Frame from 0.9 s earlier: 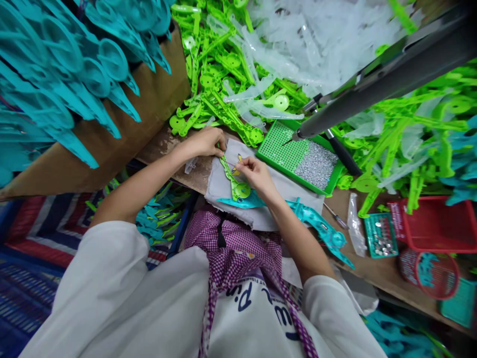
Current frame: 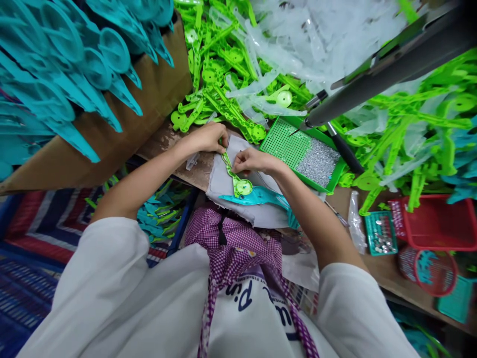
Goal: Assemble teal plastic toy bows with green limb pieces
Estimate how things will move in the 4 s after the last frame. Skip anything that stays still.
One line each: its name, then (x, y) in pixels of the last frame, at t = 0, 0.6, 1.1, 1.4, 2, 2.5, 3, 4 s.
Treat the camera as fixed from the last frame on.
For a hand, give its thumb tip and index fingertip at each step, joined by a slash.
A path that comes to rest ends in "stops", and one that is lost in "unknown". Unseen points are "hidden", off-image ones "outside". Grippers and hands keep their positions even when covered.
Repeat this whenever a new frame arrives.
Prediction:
green plastic limb piece: (234, 177) (234, 178) (233, 176) (233, 176) (234, 172) (234, 170) (235, 174) (231, 165)
teal plastic toy bow body: (287, 206) (287, 206) (287, 206) (287, 206) (287, 206) (287, 206) (312, 210) (331, 213)
left hand: (223, 152)/(224, 148) (223, 152)/(224, 148) (223, 152)/(224, 148) (224, 152)/(224, 148) (230, 167)/(236, 166) (228, 183)/(239, 182) (229, 183)/(239, 182) (249, 193)/(260, 195)
right hand: (230, 172)/(237, 170) (230, 175)/(237, 169) (231, 175)/(235, 173) (239, 175)/(237, 175) (239, 183)/(236, 183) (245, 182)/(243, 182) (259, 196)/(252, 191) (266, 194)/(262, 194)

